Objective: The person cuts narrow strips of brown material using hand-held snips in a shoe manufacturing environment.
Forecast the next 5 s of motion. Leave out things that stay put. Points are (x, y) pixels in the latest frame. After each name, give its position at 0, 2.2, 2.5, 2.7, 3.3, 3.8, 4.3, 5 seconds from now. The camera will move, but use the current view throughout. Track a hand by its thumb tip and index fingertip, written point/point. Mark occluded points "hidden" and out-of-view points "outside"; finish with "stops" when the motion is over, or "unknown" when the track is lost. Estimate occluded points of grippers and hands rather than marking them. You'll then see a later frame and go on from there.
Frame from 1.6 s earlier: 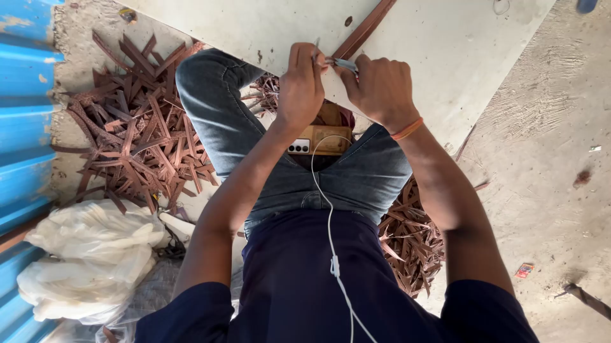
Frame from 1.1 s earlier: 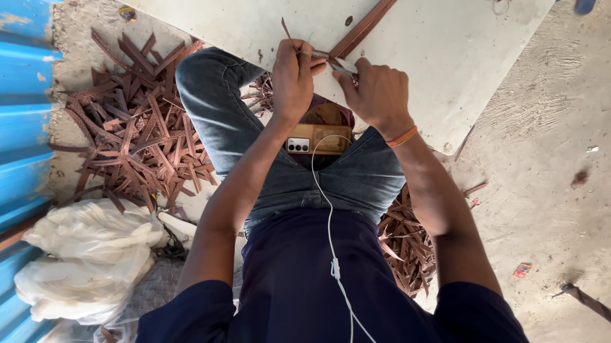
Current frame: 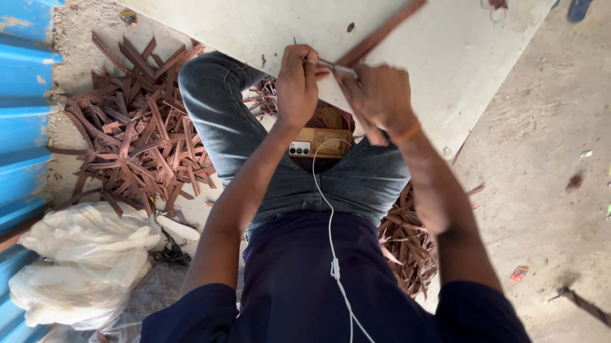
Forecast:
metal thread snips with red handle: (346, 71) (446, 104) (452, 100) (446, 108) (430, 109) (411, 68) (383, 79) (368, 76)
brown V-shaped sandal strap: hidden hidden outside outside (384, 28) (373, 29) (377, 27) (376, 33)
narrow brown strip: hidden hidden hidden (406, 35) (374, 63) (359, 61) (352, 63) (347, 63)
right hand: (343, 73)/(355, 85) (443, 90)/(430, 92) (448, 88)/(432, 90) (443, 95)/(426, 97) (420, 97)/(423, 91) (386, 69)/(392, 71) (370, 75)/(379, 74) (361, 76)/(380, 88)

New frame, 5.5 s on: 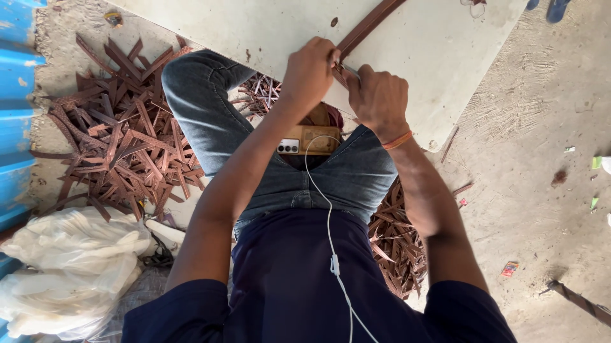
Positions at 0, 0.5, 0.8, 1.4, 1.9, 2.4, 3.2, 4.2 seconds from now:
metal thread snips with red handle: (351, 72) (354, 70) (353, 71) (351, 74) (349, 68) (342, 65) (345, 65) (338, 63)
narrow brown strip: (334, 59) (332, 65) (336, 77) (327, 66) (314, 48) (321, 55) (318, 57) (302, 40)
left hand: (334, 57)/(331, 57) (337, 61)/(335, 61) (336, 74)/(337, 66) (333, 61)/(330, 58) (325, 47)/(327, 52) (325, 50)/(322, 55) (315, 48)/(318, 57) (309, 40)/(315, 49)
right hand: (349, 74)/(364, 89) (351, 72)/(366, 84) (349, 70)/(364, 85) (343, 72)/(364, 86) (346, 69)/(361, 84) (336, 66)/(357, 82) (340, 65)/(359, 81) (331, 64)/(350, 79)

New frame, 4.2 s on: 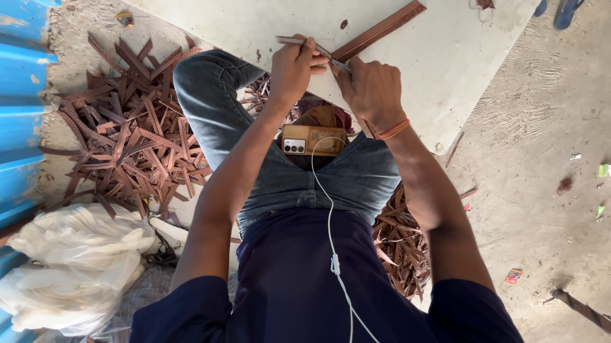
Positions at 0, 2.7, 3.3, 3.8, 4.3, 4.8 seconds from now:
metal thread snips with red handle: (342, 66) (433, 100) (391, 99) (362, 85) (361, 86) (353, 80)
brown V-shaped sandal strap: hidden hidden (366, 29) (366, 40) stops
narrow brown strip: hidden hidden (352, 67) (302, 65) (336, 65) hidden
left hand: (313, 42)/(319, 51) outside (342, 68)/(340, 57) (340, 84)/(343, 62) (347, 60)/(339, 64) (349, 61)/(340, 66)
right hand: (334, 67)/(354, 82) (430, 85)/(416, 89) (370, 91)/(381, 83) (350, 79)/(357, 90) (350, 88)/(359, 95) (348, 81)/(366, 99)

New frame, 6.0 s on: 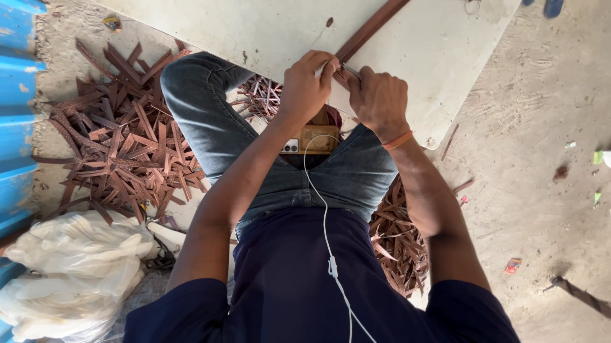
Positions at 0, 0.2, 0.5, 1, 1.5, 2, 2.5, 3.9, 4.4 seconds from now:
metal thread snips with red handle: (351, 71) (354, 78) (350, 75) (351, 74) (346, 70) (344, 73) (345, 74) (340, 67) (351, 70)
narrow brown strip: (322, 69) (320, 68) (325, 71) (321, 68) (325, 79) (316, 70) (316, 67) (308, 57) (226, 58)
left hand: (335, 64)/(335, 65) (332, 62)/(335, 61) (336, 61)/(335, 62) (333, 60)/(329, 61) (329, 67)/(326, 67) (323, 56)/(316, 64) (323, 54)/(318, 63) (310, 48)/(316, 60) (226, 52)/(242, 46)
right hand: (349, 74)/(364, 90) (349, 78)/(365, 94) (345, 77)/(365, 92) (344, 74)/(362, 91) (341, 70)/(362, 88) (338, 77)/(361, 89) (339, 77)/(361, 92) (331, 70)/(354, 83) (339, 77)/(360, 69)

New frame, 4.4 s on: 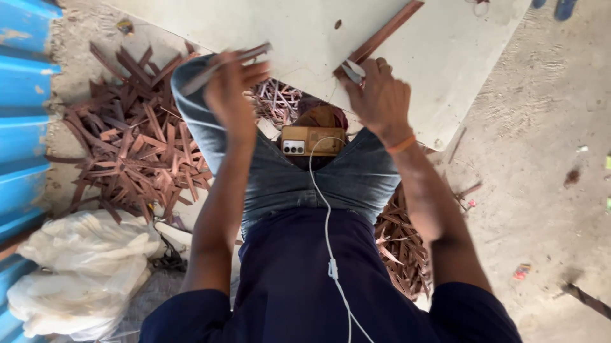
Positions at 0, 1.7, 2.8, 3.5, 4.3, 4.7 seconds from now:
metal thread snips with red handle: (354, 72) (414, 92) (379, 85) (451, 109) (399, 72) (381, 79)
brown V-shaped sandal strap: hidden outside (404, 40) (378, 57) (358, 36) (366, 41)
narrow brown strip: hidden hidden (383, 48) (364, 57) (345, 67) (346, 71)
left hand: (229, 57)/(245, 50) outside unknown
right hand: (341, 80)/(362, 71) (402, 78)/(397, 87) (367, 83)/(381, 67) (447, 95)/(431, 99) (382, 75)/(391, 75) (358, 75)/(358, 78)

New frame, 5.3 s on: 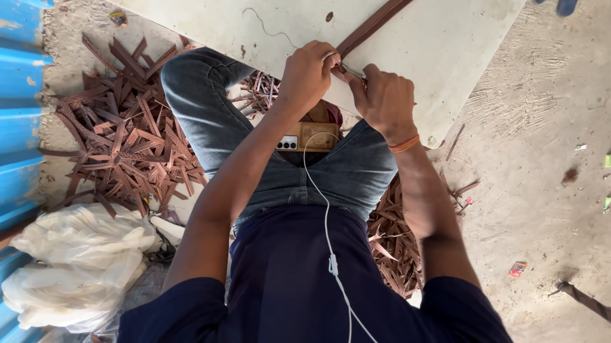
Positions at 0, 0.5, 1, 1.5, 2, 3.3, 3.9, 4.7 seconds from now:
metal thread snips with red handle: (356, 75) (350, 72) (351, 75) (353, 76) (351, 71) (349, 72) (347, 70) (340, 68)
right hand: (352, 74)/(369, 88) (350, 75)/(364, 88) (348, 79)/(365, 88) (348, 76)/(365, 93) (352, 76)/(366, 86) (343, 73)/(364, 91) (342, 72)/(361, 89) (338, 71)/(357, 87)

